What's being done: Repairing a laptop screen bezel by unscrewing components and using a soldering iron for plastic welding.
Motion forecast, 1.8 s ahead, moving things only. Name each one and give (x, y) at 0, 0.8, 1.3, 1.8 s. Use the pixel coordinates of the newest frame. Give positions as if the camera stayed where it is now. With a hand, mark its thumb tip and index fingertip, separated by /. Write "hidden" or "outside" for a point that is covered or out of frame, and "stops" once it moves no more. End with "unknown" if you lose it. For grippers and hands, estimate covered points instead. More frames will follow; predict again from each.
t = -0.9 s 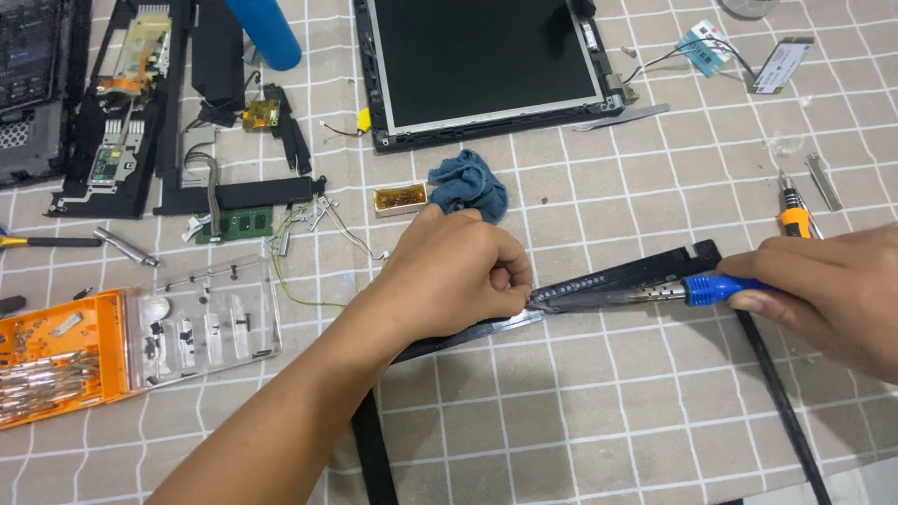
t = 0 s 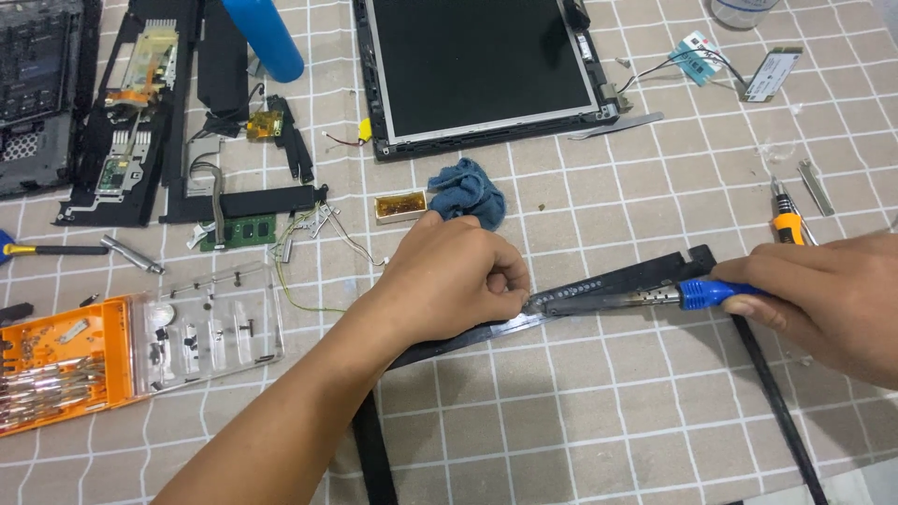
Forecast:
blue-handled soldering iron: (692, 295) (696, 295) (748, 290) (832, 281)
left hand: (511, 293)/(513, 311) (513, 292)/(514, 310) (523, 292)/(519, 309) (498, 344)/(498, 309)
right hand: (732, 306)/(719, 279) (737, 309)/(728, 280) (796, 304)/(778, 276) (890, 300)/(873, 262)

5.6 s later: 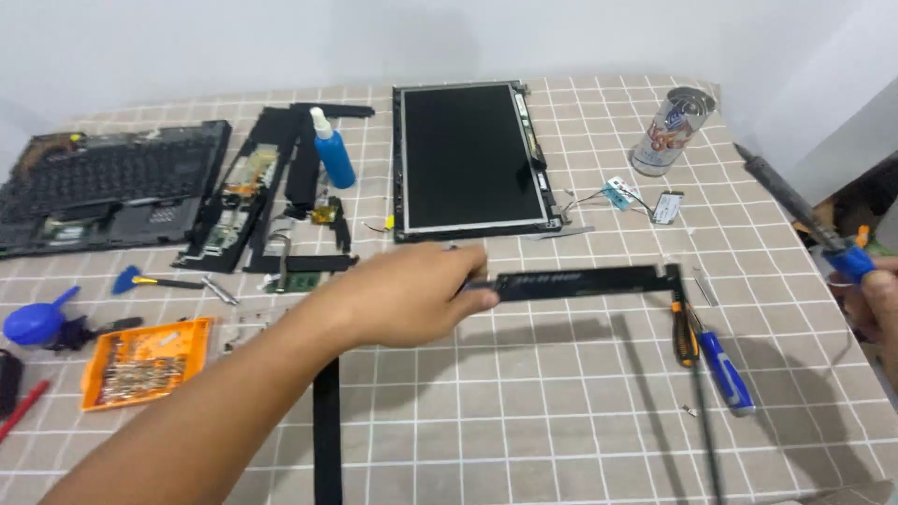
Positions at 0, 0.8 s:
blue-handled soldering iron: (845, 258) (654, 357)
black plastic laptop screen bezel: (508, 288) (483, 313)
left hand: (493, 298)/(467, 298) (466, 329)/(464, 320)
right hand: (872, 275)/(844, 281) (670, 368)/(658, 347)

